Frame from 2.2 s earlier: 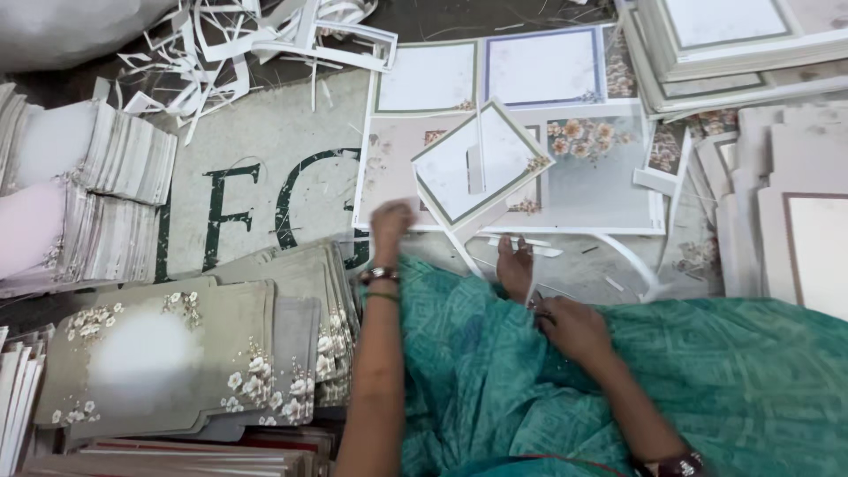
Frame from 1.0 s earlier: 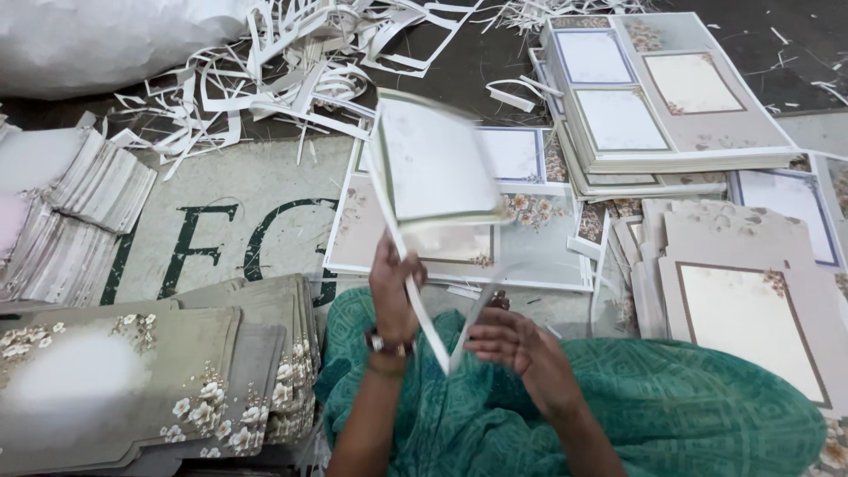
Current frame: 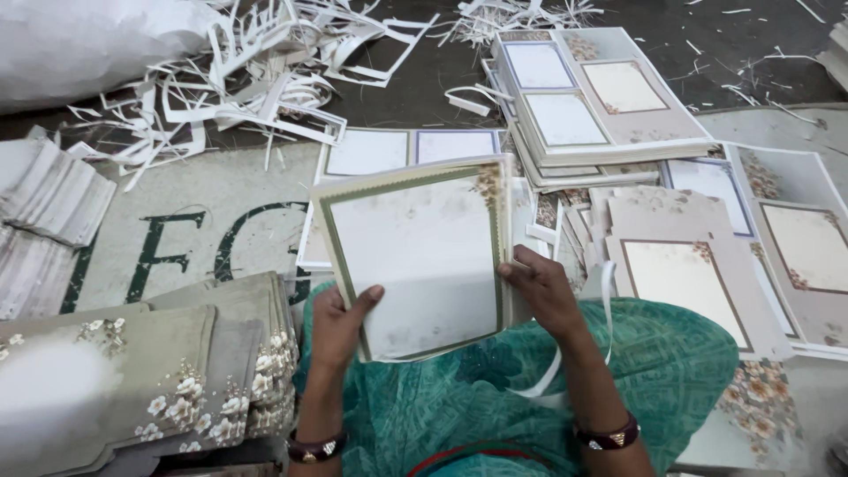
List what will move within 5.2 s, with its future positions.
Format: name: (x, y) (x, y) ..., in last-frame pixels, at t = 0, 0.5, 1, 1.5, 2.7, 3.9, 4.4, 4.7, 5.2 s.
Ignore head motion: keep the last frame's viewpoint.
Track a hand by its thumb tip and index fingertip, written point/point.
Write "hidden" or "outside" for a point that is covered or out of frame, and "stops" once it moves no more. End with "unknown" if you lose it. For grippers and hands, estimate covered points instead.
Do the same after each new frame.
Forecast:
green-bordered floral cards: (416, 260) (393, 321) (315, 283) (431, 326) (281, 255) (402, 262) (387, 247) (386, 250) (410, 258)
white paper trim strips: (570, 358) (567, 368) (605, 362) (381, 349) stops
left hand: (380, 287)/(378, 284) (346, 319)/(345, 307) (287, 316)/(287, 318) (389, 341)/(389, 334) (284, 316)/(278, 309) (412, 327)/(417, 317) (421, 333)/(421, 329) (427, 339)/(424, 330) (435, 345)/(439, 351)
right hand: (506, 270)/(503, 271) (598, 273)/(589, 270) (662, 273)/(654, 267) (432, 309)/(428, 308) (459, 320)/(460, 317) (461, 340)/(461, 330) (458, 346)/(456, 346) (470, 328)/(468, 325) (483, 318)/(491, 329)

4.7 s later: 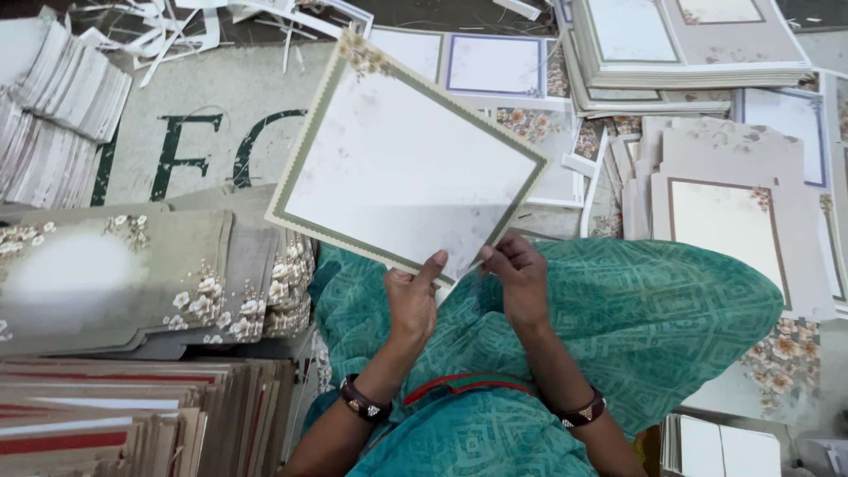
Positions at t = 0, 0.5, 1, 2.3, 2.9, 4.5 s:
green-bordered floral cards: (407, 162) (431, 173) (475, 188) (500, 327) (313, 212) hidden
left hand: (440, 258)/(438, 248) (447, 265)/(451, 271) (465, 289)/(469, 290) (500, 279)/(489, 281) (236, 203)/(242, 199) (433, 146)/(434, 149)
right hand: (486, 251)/(484, 248) (500, 243)/(507, 255) (552, 246)/(560, 231) (513, 297)/(527, 289) (568, 304)/(569, 292) (317, 18)/outside

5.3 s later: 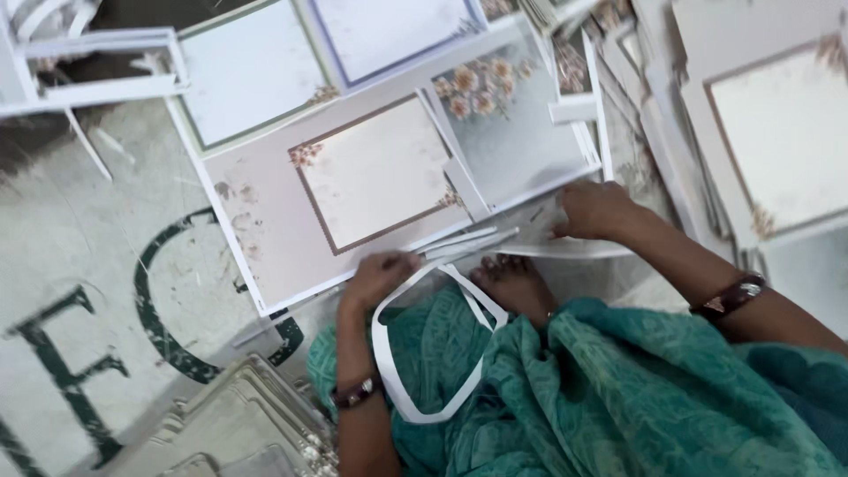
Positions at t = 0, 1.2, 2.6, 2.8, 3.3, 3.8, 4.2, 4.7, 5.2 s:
white paper trim strips: (431, 338) (487, 294) (463, 276) (370, 251) (507, 200) (515, 214) (516, 214) (510, 220) (499, 221)
narrow floral paper cutouts: (572, 66) (572, 66) (541, 216) (611, 162) outside outside outside outside outside
left hand: (414, 265)/(410, 260) (385, 249)/(391, 242) (392, 270)/(390, 256) (331, 236)/(318, 229) (451, 257)/(426, 220) (441, 250)/(413, 212) (434, 251)/(401, 214) (427, 248)/(396, 214) (423, 250)/(395, 216)
right hand: (554, 240)/(570, 209) (512, 257)/(506, 241) (534, 210)/(536, 198) (637, 190)/(633, 170) outside outside outside (839, 412)/outside outside

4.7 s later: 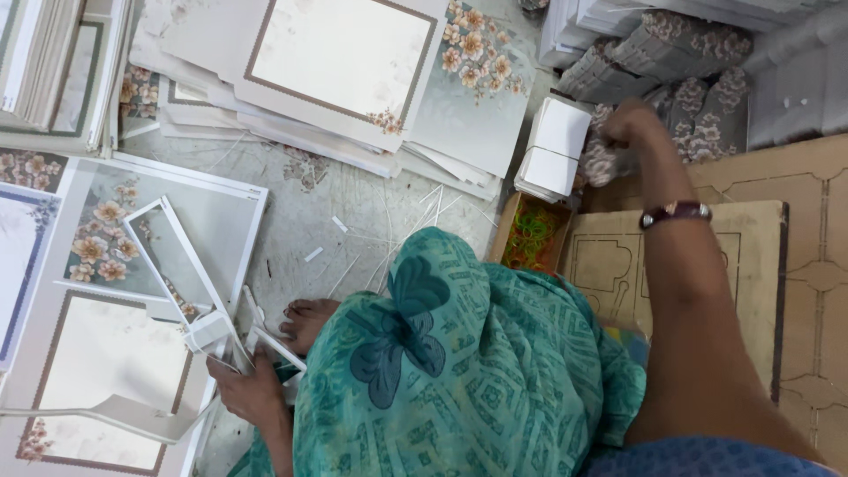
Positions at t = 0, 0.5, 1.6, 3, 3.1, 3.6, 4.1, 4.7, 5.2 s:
white paper trim strips: (201, 325) (202, 329) (205, 414) (203, 412) (204, 411) (206, 411) (199, 425) (193, 437) (174, 462)
narrow floral paper cutouts: (603, 148) (612, 151) (602, 102) (627, 143) (631, 112) (626, 90) hidden hidden hidden
left hand: (261, 349)/(207, 357) (261, 353)/(210, 358) (175, 433)/(130, 446) (178, 418)/(137, 430) (179, 416)/(137, 429) (182, 416)/(142, 426) (165, 432)/(127, 443) (153, 448)/(118, 463) outside
right hand: (602, 143)/(615, 142) (610, 141)/(618, 138) (618, 67)/(624, 72) (639, 94)/(646, 80) (661, 70)/(666, 72) (605, 100)/(614, 102) (637, 85)/(621, 83) (593, 123)/(608, 109) (601, 113)/(605, 107)

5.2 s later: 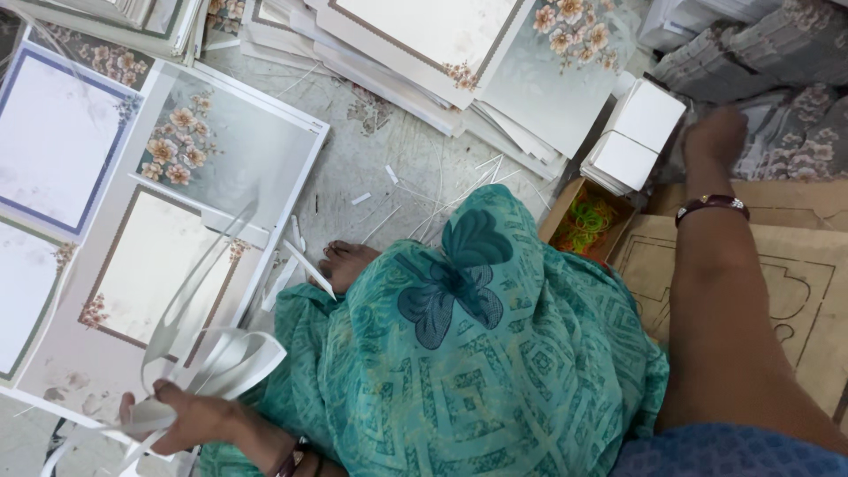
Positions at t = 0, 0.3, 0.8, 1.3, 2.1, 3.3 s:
white paper trim strips: (209, 367) (195, 401) (190, 399) (198, 383) (208, 377) (208, 388)
narrow floral paper cutouts: hidden hidden hidden (697, 63) (682, 89) (678, 115)
rubber-banded bundle of white cards: (637, 136) (634, 134) (618, 146) (623, 139) stops
left hand: (159, 383)/(129, 397) (148, 421)/(120, 439) (142, 420)/(107, 437) (160, 403)/(129, 415) (163, 401)/(143, 403) (156, 408)/(126, 423)
right hand: (699, 111)/(706, 105) (655, 73)/(654, 70) (637, 83)/(645, 83) (726, 43)/(723, 45) (699, 102)/(701, 94) (651, 138)/(693, 134)

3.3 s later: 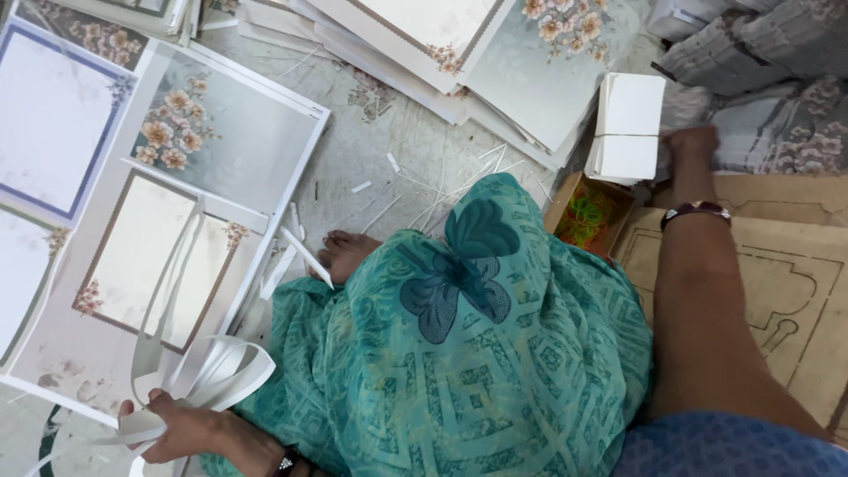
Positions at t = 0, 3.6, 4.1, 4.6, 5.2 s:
large printed sheets with floral card panels: (122, 219) (122, 219) (137, 234) (152, 232) (164, 225)
right hand: (655, 129)/(698, 125) (368, 247)/(356, 230) (391, 253)/(373, 243) (279, 65)/(285, 38) (273, 70)/(311, 55)

